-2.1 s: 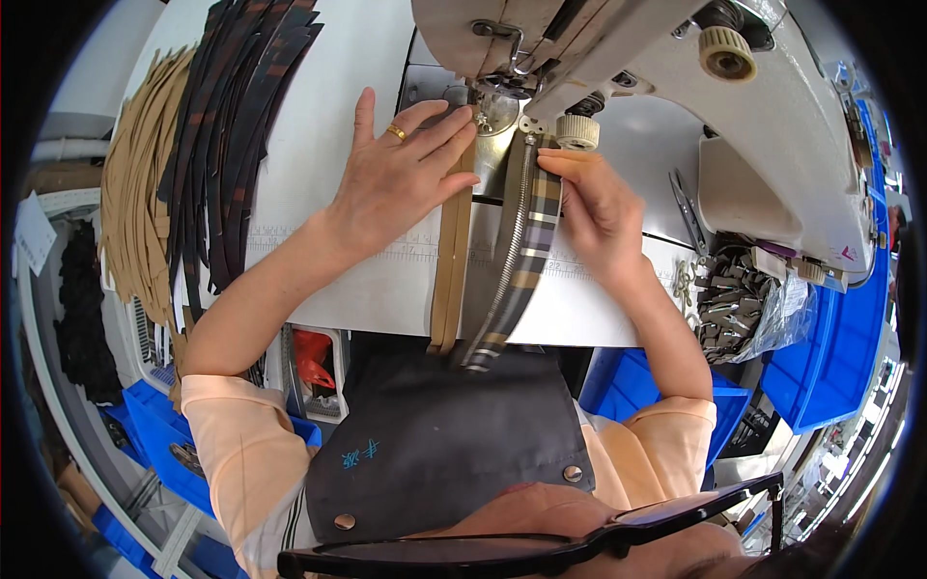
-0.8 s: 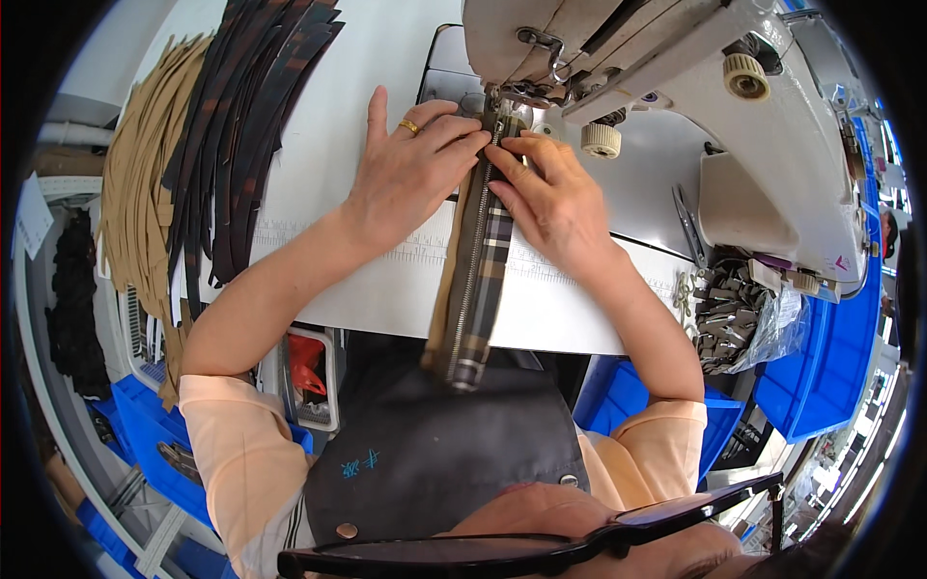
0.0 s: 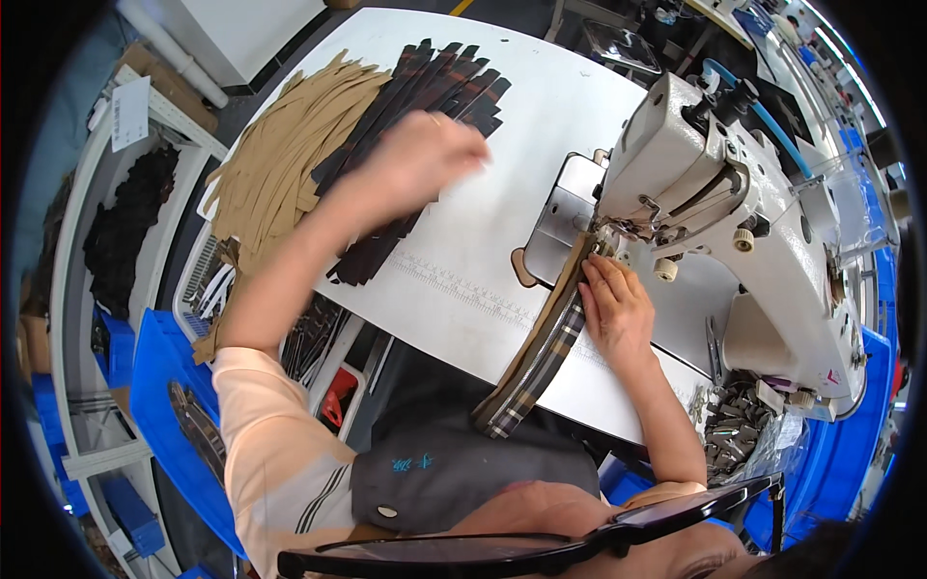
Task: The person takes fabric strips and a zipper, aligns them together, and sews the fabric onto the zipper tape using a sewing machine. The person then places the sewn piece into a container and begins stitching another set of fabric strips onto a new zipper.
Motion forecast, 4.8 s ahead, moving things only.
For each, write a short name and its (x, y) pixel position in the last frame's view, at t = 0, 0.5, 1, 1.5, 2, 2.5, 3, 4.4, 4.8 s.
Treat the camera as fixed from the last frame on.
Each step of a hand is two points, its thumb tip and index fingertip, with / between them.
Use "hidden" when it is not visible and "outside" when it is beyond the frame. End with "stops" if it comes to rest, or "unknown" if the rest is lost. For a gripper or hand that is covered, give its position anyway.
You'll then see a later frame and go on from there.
dark plaid fabric strip: hidden (371, 127) (497, 340) (519, 331) (525, 327) (526, 327) (524, 330) (527, 334) (527, 325)
left hand: (476, 167)/(477, 158) (438, 41)/(431, 34) (485, 283)/(527, 276) (542, 254)/(571, 250) (549, 257)/(571, 248) (551, 260)/(572, 252) (543, 265)/(575, 252) (543, 263)/(577, 255) (542, 252)/(574, 244)
right hand: (589, 283)/(590, 263) (579, 287)/(584, 265) (575, 281)/(579, 261) (573, 291)/(581, 268) (574, 294)/(581, 269) (573, 296)/(580, 270) (580, 287)/(591, 260) (588, 279)/(593, 251) (592, 268)/(593, 240)

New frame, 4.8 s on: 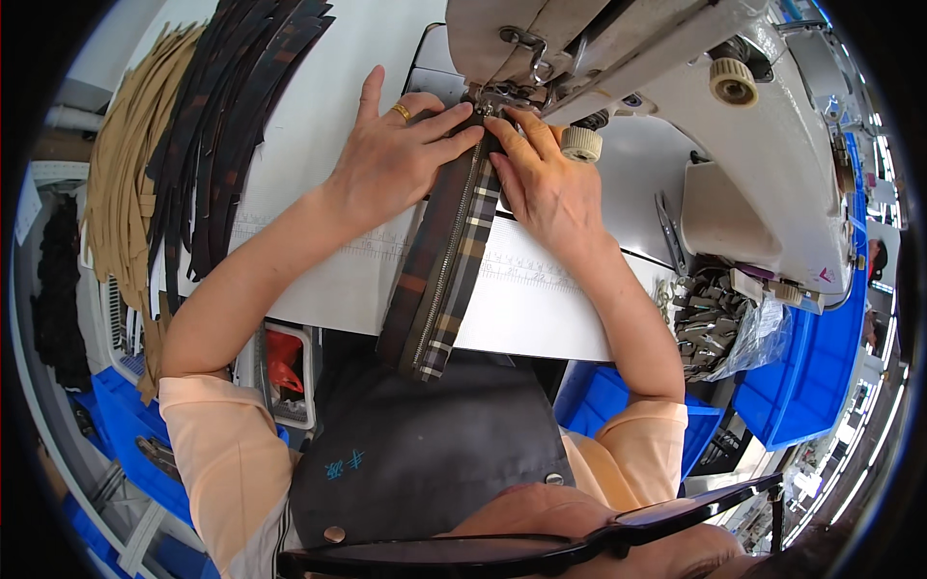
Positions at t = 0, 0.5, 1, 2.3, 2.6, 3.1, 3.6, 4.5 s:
dark plaid fabric strip: (430, 243) (439, 239) (440, 238) (414, 236) (414, 234) (416, 238) (443, 237) (444, 237)
left hand: (430, 150)/(469, 131) (432, 161)/(474, 135) (446, 169)/(479, 134) (403, 314)/(419, 302) (403, 311)/(422, 299) (398, 312)/(420, 296) (405, 320)/(433, 307) (403, 313)/(430, 310)
right hand: (498, 156)/(492, 121) (511, 149)/(497, 112) (521, 155)/(499, 118) (441, 347)/(435, 332) (465, 354)/(453, 341) (454, 349)/(438, 339) (452, 350)/(444, 338) (457, 356)/(448, 345)

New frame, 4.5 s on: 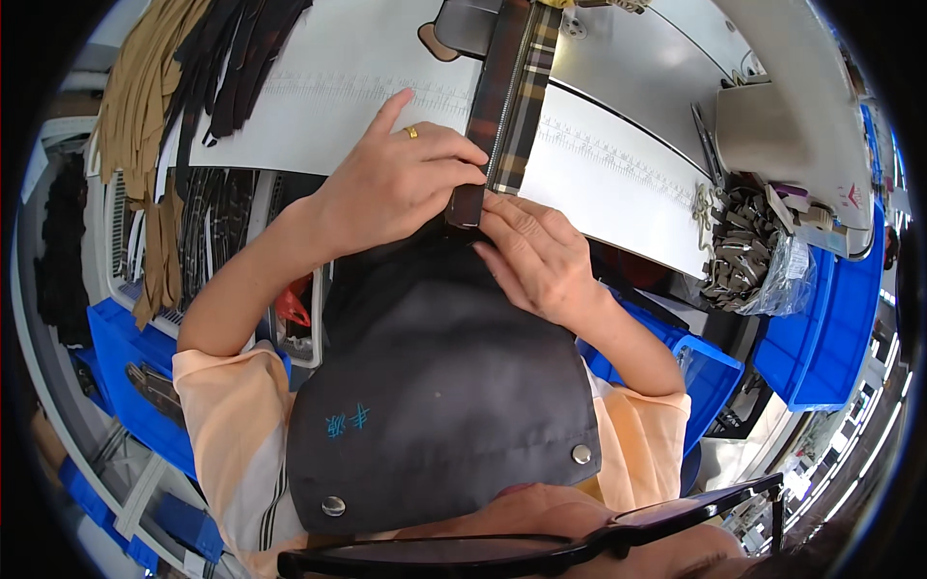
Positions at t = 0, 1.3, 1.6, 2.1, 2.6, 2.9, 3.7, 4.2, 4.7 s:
zipper with plaid strip attached: (519, 104) (518, 103) (519, 103) (521, 99) (523, 101) (522, 106) (531, 71) (536, 43) (539, 25)
dark plaid fabric strip: (490, 101) (488, 104) (490, 102) (493, 94) (492, 98) (490, 99) (498, 74) (503, 55) (505, 37)
left hand: (438, 181)/(468, 178) (454, 193)/(463, 185) (457, 190)/(462, 186) (456, 182)/(462, 174) (467, 128)/(478, 113) (485, 64)/(499, 32) (494, 59)/(510, 25) (494, 60)/(510, 26) (492, 47)/(505, 24)
right hand: (493, 237)/(487, 214) (511, 236)/(490, 214) (487, 228)/(481, 210) (482, 229)/(479, 216) (485, 240)/(482, 222) (484, 248)/(482, 228) (503, 194)/(500, 176) (516, 137)/(516, 119) (527, 83)/(526, 67)

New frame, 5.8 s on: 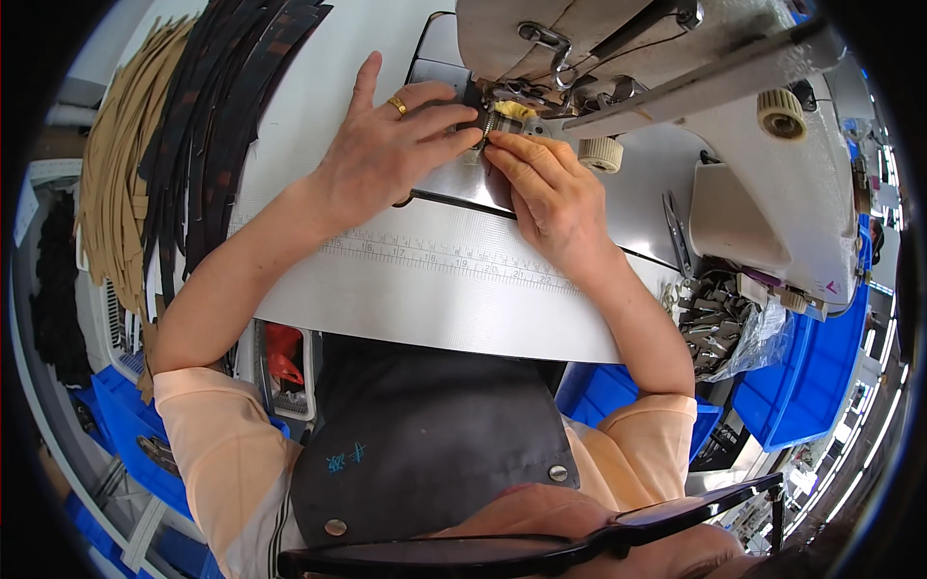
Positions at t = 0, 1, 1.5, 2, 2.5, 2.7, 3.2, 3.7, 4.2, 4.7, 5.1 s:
zipper with plaid strip attached: (503, 124) hidden hidden hidden (189, 90) (183, 316) (177, 404) (182, 473) stops
tan fabric strip: hidden hidden hidden hidden (191, 132) (176, 317) (204, 419) hidden hidden hidden hidden
tan fabric strip: hidden hidden hidden hidden hidden hidden hidden hidden hidden (131, 172) (228, 198)
left hand: (434, 142)/(464, 135) (454, 127)/(467, 106) (448, 125)/(467, 95) (476, 25)/(486, 16) (183, 62)/(217, 34) (177, 296)/(210, 290) (155, 394)/(176, 399) (190, 385)/(178, 378) (265, 308)/(264, 305) (268, 309)/(269, 312) (263, 311)/(265, 304)
right hand: (514, 177)/(492, 147) (515, 150)/(499, 119) (513, 148)/(505, 122) (518, 167)/(514, 148) (541, 168)/(534, 165) (537, 116)/(525, 109) (516, 136)/(504, 116) (513, 134)/(499, 116) (221, 168)/(207, 169) (142, 123)/(146, 124) (291, 191)/(270, 188)

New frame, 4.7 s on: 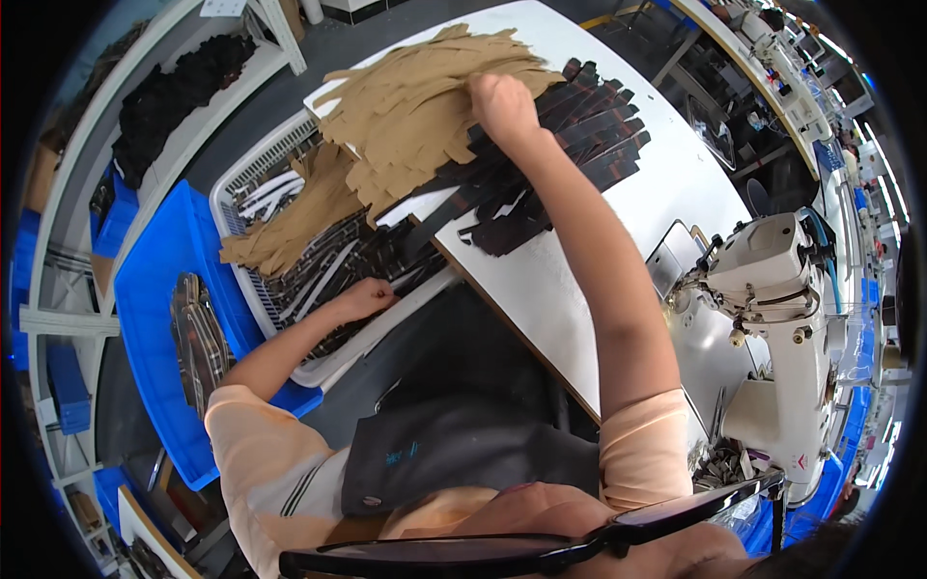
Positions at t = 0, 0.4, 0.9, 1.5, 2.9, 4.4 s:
tan fabric strip: (435, 109) (557, 226) (592, 386) (610, 345) (593, 321) (591, 350)
brown plaid fabric strip: hidden hidden (494, 336) (597, 306) (644, 258) (644, 258)
olive metal zipper: hidden hidden hidden hidden (710, 484) (637, 388)
left hand: (395, 300)/(389, 302) (390, 298)/(393, 294) (421, 341)/(425, 334) (591, 306)/(614, 302) (617, 300)/(642, 296) (609, 327)/(645, 297)
right hand: (480, 95)/(478, 97) (601, 262)/(599, 251) (627, 367)/(627, 356) (623, 351)/(629, 331) (719, 495)/(727, 487) (670, 381)/(680, 351)

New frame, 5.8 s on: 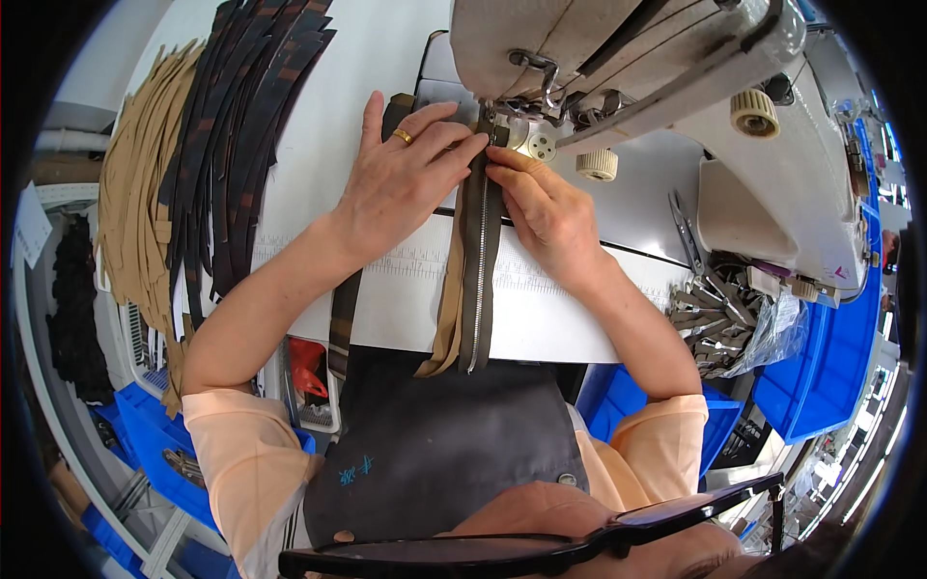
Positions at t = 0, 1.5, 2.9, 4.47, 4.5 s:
tan fabric strip: (455, 268) (450, 263) (445, 301) (445, 307) (445, 308)
brown plaid fabric strip: (352, 275) (374, 326) (445, 256) stops
left hand: (454, 172)/(472, 143) (346, 319)/(391, 273) (447, 170)/(474, 146) (458, 175)/(488, 137) (459, 174)/(488, 136)
right hand: (506, 189)/(499, 173) (485, 195)/(489, 161) (488, 208)/(492, 168) (499, 176)/(507, 148) (500, 175)/(507, 148)

